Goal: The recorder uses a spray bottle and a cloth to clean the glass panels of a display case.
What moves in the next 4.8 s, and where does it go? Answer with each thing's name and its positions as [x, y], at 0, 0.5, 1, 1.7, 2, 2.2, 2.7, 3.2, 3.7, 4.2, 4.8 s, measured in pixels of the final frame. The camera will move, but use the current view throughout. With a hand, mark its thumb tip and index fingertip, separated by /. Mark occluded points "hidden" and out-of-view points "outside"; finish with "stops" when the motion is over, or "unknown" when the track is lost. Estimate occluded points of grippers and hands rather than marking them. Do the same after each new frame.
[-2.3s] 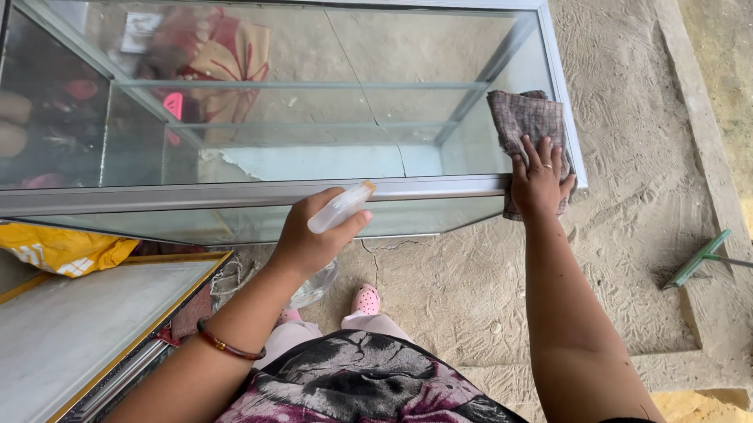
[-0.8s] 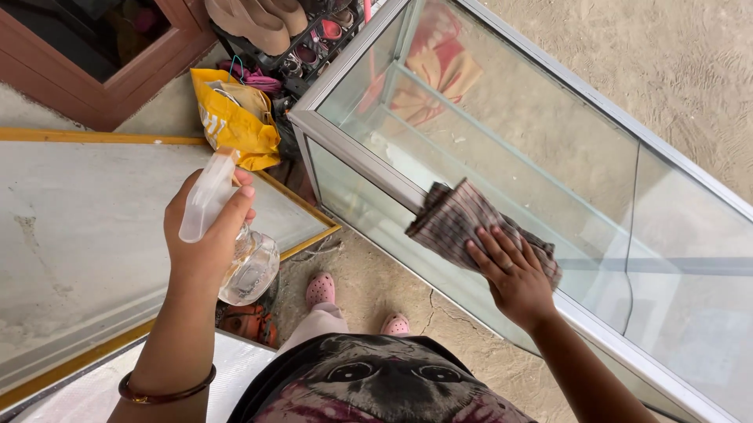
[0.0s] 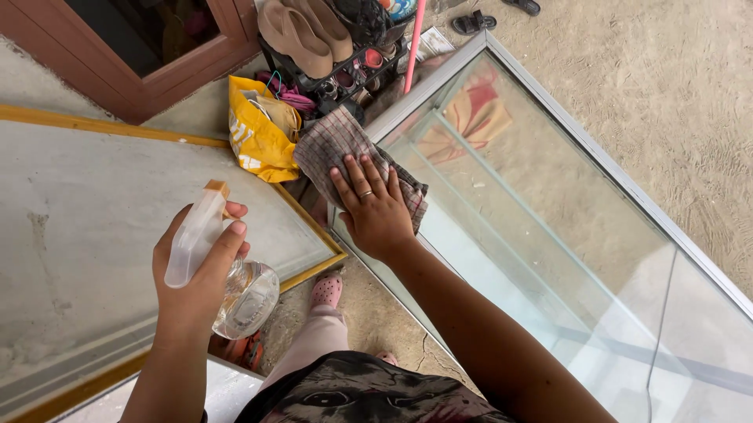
clear spray bottle: [226, 264] [233, 150] [271, 142] [313, 89] [329, 85] [331, 78] [243, 124] [261, 133] [365, 116] [264, 126] [228, 111]
brown plaid cloth: [356, 170] [440, 81] [450, 82] [644, 243] [396, 108] [419, 127] [649, 227] [502, 74] [650, 233] [479, 141] [457, 60]
left hand: [240, 223]/[237, 210] [260, 125]/[253, 110] [294, 119]/[288, 102] [341, 67]/[339, 44] [358, 65]/[359, 41] [356, 56]/[359, 32] [265, 89]/[253, 71] [281, 104]/[275, 95] [381, 85]/[379, 64] [275, 87]/[261, 61] [245, 90]/[233, 76]
right hand: [346, 214]/[336, 170] [424, 75]/[433, 55] [417, 108]/[440, 77] [611, 220]/[645, 223] [376, 135]/[394, 103] [387, 125]/[404, 94] [628, 189]/[659, 198] [471, 27]/[482, 37] [654, 197]/[647, 214] [448, 163]/[465, 132] [410, 83]/[424, 89]

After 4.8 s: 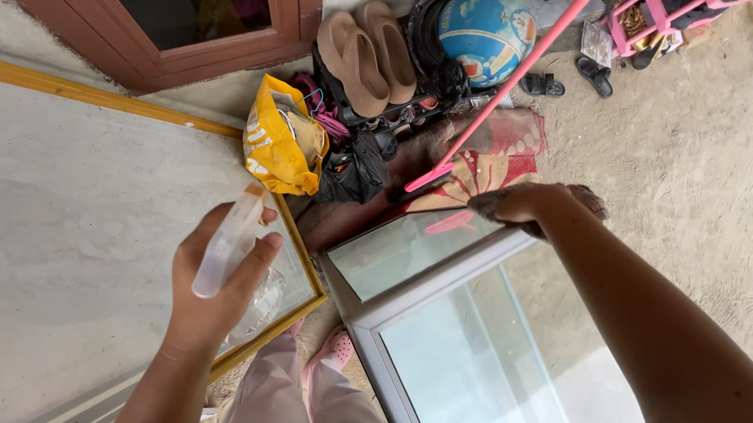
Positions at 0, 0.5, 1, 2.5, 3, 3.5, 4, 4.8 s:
clear spray bottle: [241, 268] [225, 247] [231, 257] [258, 394] outside outside outside outside
brown plaid cloth: [535, 209] [468, 217] [367, 253] [559, 301] outside outside outside outside
left hand: [274, 239]/[264, 209] [258, 232]/[250, 213] [260, 244]/[251, 226] [313, 383]/[320, 352] outside outside outside outside
right hand: [472, 212]/[482, 213] [405, 238]/[392, 237] [354, 261]/[344, 255] [501, 296]/[538, 278] outside outside outside outside

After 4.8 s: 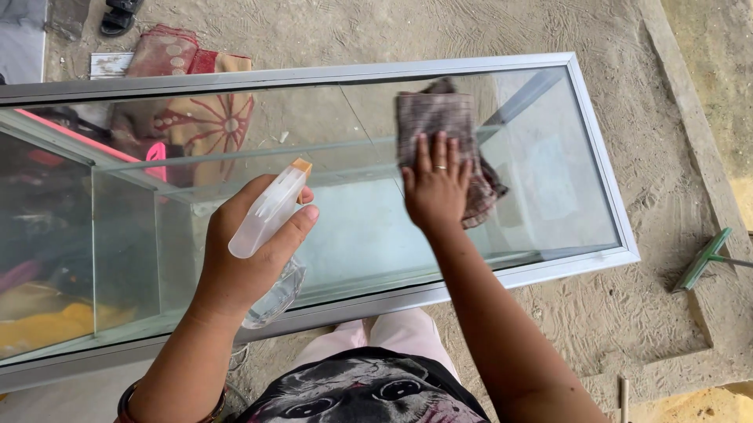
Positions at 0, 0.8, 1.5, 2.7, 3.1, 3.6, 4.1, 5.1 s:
clear spray bottle: [273, 244] [307, 198] [385, 195] [435, 195] [369, 231] [313, 282] [320, 303] [459, 403]
brown plaid cloth: [445, 147] [557, 92] [563, 81] [588, 163] [569, 225] [374, 259] [515, 253] [592, 247]
left hand: [312, 210]/[305, 198] [327, 168]/[315, 152] [403, 167]/[393, 151] [464, 162]/[458, 148] [398, 198]/[395, 180] [343, 244]/[342, 217] [351, 266]/[349, 242] [482, 359]/[471, 327]
right hand: [406, 172]/[423, 138] [505, 89]/[532, 72] [527, 62]/[541, 41] [559, 180]/[587, 152] [534, 226]/[555, 187] [345, 288]/[350, 235] [477, 250]/[521, 228] [551, 283]/[586, 235]

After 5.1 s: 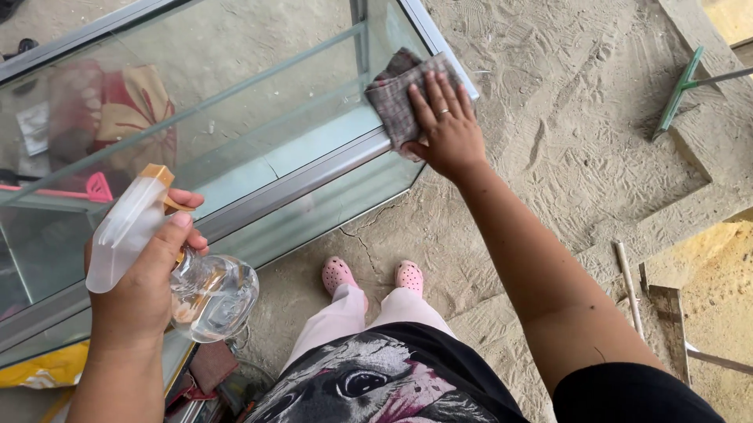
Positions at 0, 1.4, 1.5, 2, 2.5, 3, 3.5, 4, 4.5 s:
clear spray bottle: [177, 261] outside outside outside [142, 377] [136, 381] [142, 284] [169, 234] [202, 227]
brown plaid cloth: [414, 100] outside outside [176, 225] [431, 95] [366, 115] [302, 174] [308, 153] [300, 145]
left hand: [182, 215]/[182, 193] outside outside outside [123, 331]/[115, 305] [129, 333]/[124, 316] [154, 244]/[149, 232] [175, 192]/[170, 185] [206, 185]/[202, 183]
right hand: [393, 152]/[404, 89] outside outside [194, 255]/[144, 231] [435, 106]/[418, 86] [341, 125]/[342, 111] [282, 179]/[273, 165] [267, 151]/[264, 147] [258, 151]/[253, 147]

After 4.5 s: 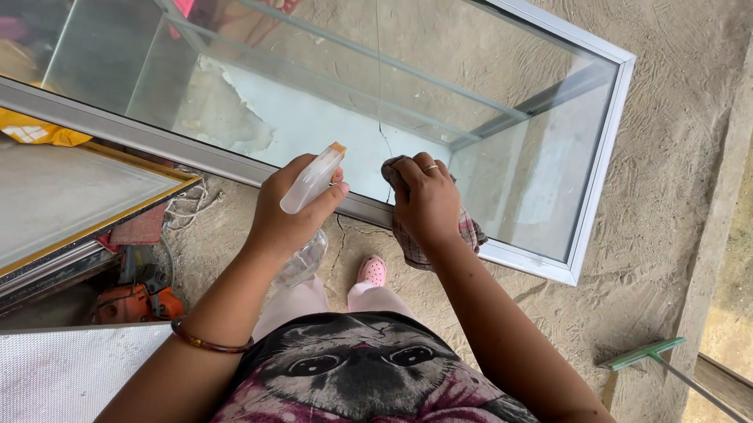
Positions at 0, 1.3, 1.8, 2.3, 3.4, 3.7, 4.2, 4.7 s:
brown plaid cloth: [431, 211] [435, 173] [439, 197] [485, 211] [518, 186] [496, 199] [523, 142] [470, 206]
left hand: [343, 187]/[338, 177] [331, 152]/[336, 136] [328, 147]/[333, 149] [326, 148]/[331, 144] [326, 144]/[328, 137] stops
right hand: [393, 179]/[394, 173] [404, 139]/[404, 126] [411, 166]/[405, 144] [464, 182]/[456, 161] [504, 154]/[496, 136] [475, 161]/[462, 139] [492, 116]/[483, 98] [435, 177]/[418, 164]

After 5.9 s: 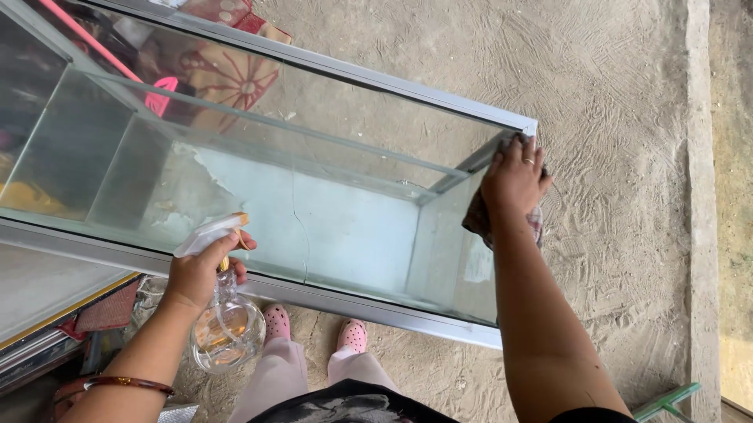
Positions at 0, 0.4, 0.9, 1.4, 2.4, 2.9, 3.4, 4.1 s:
clear spray bottle: [224, 294] [223, 288] [224, 286] [225, 285] outside outside outside outside
brown plaid cloth: [506, 194] [381, 162] [439, 163] [437, 176] [163, 250] outside [16, 156] [458, 309]
left hand: [234, 230]/[245, 219] [235, 229]/[246, 215] [240, 231]/[252, 218] [244, 227]/[256, 216] outside outside outside outside
right hand: [491, 152]/[507, 135] [366, 134]/[368, 107] [420, 136]/[411, 118] [410, 151]/[416, 125] [145, 284]/[96, 268] outside outside [421, 321]/[397, 290]

